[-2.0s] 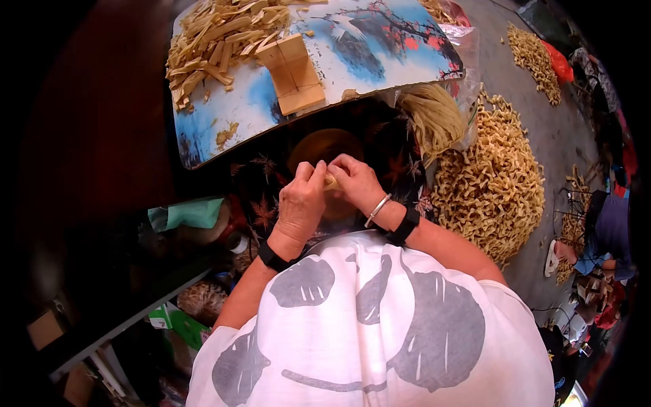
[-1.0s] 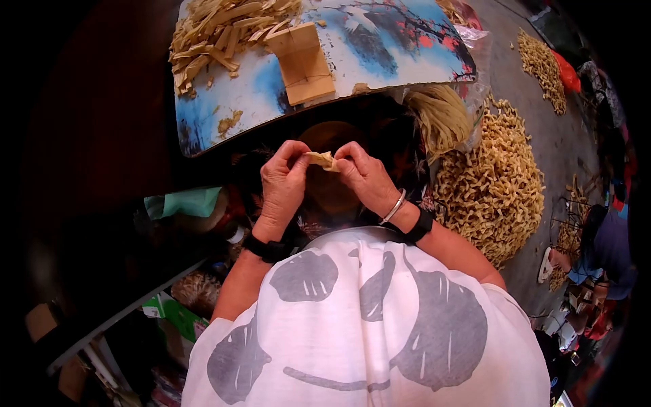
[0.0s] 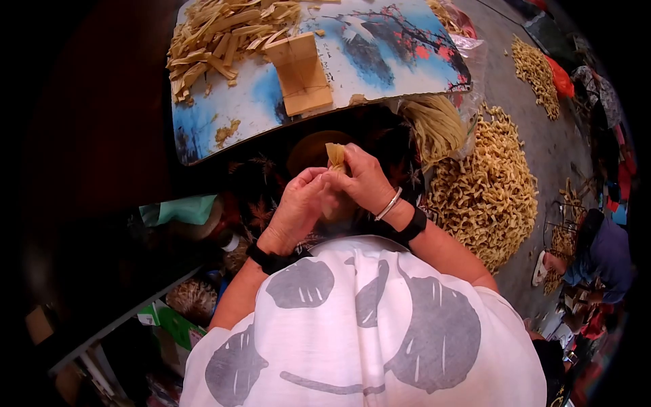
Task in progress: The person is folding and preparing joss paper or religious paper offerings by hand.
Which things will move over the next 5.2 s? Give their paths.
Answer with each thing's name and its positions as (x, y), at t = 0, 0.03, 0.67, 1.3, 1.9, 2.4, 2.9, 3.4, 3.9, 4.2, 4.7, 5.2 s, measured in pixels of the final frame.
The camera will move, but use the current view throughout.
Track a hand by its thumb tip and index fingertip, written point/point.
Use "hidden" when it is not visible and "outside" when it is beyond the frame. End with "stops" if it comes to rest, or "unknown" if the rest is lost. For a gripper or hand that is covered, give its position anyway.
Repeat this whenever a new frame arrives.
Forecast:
pale yellow pliable strip: (336, 159) (337, 157) (328, 151) (287, 60) (320, 138) (333, 193) (327, 188) (329, 174) (318, 164) (306, 158) (327, 156) (319, 138)
left hand: (327, 175)/(334, 170) (328, 177)/(334, 173) (314, 166)/(316, 166) (276, 67)/(277, 69) (306, 140)/(310, 140) (323, 189)/(329, 183) (317, 180)/(325, 168) (318, 180)/(316, 175) (298, 164)/(298, 159) (317, 166)/(319, 158) (320, 175)/(324, 179) (305, 150)/(309, 153)
right hand: (323, 175)/(334, 158) (324, 173)/(336, 159) (334, 130)/(331, 136) (310, 59)/(315, 56) (320, 128)/(317, 124) (337, 185)/(337, 181) (328, 177)/(327, 179) (337, 164)/(327, 168) (337, 174)/(337, 180) (322, 177)/(326, 165) (320, 170)/(324, 169) (322, 127)/(321, 133)

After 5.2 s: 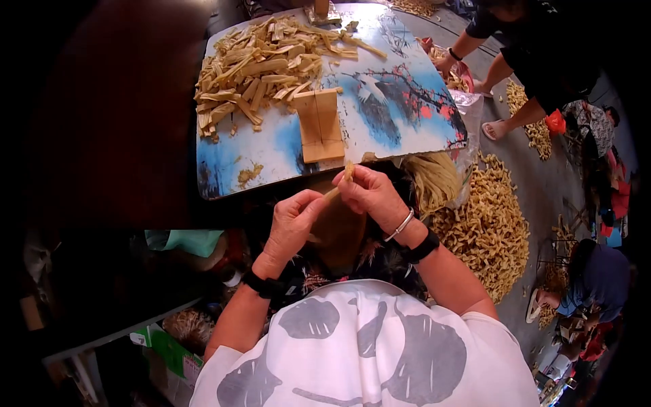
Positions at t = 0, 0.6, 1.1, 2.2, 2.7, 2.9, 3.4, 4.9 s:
pale yellow pliable strip: (336, 190) (309, 109) (296, 144) (330, 255) (352, 238) (356, 241) (353, 249) (329, 227)
left hand: (322, 200)/(325, 203) (301, 114)/(300, 115) (296, 149)/(298, 151) (333, 244)/(336, 242) (351, 245)/(360, 239) (357, 238)/(363, 232) (348, 241)/(349, 238) (326, 237)/(326, 225)
right hand: (340, 182)/(338, 186) (333, 112)/(337, 110) (352, 147)/(349, 147) (335, 265)/(339, 255) (352, 228)/(347, 228) (351, 230)/(346, 233) (360, 241)/(349, 249) (329, 215)/(332, 218)

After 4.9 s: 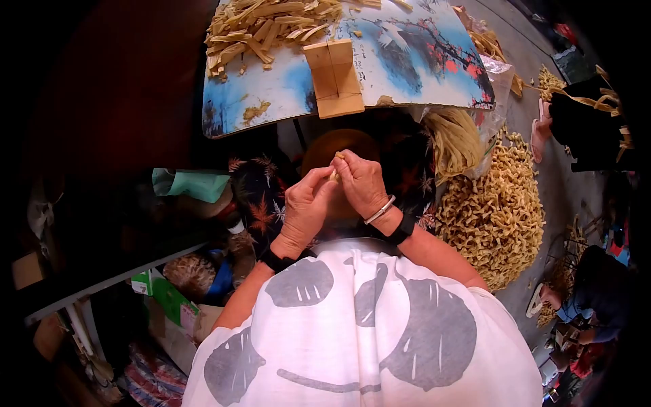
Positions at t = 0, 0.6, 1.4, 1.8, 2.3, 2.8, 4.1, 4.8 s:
pale yellow pliable strip: (336, 171) (334, 162) (330, 60) (313, 64) (329, 134) (342, 189) (324, 174) (314, 163)
left hand: (332, 181)/(333, 168) (316, 174)/(320, 183) (308, 65)/(309, 71) (303, 68)/(308, 73) (316, 138)/(322, 144) (332, 188)/(339, 179) (324, 182)/(325, 180) (320, 174)/(322, 164)
right hand: (337, 158)/(340, 162) (321, 172)/(325, 169) (354, 54)/(353, 56) (354, 64)/(355, 68) (332, 133)/(326, 125) (348, 177)/(348, 178) (325, 178)/(324, 179) (326, 171)/(331, 162)

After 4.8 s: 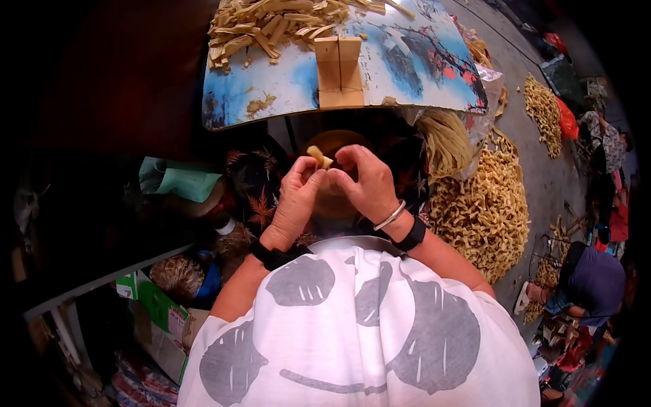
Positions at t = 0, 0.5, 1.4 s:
pale yellow pliable strip: (320, 158) (337, 165) (341, 159)
left hand: (326, 169)/(327, 159) (327, 173)/(327, 169) (329, 173)/(328, 176)
right hand: (334, 166)/(338, 157) (325, 179)/(324, 177) (336, 159)/(338, 163)

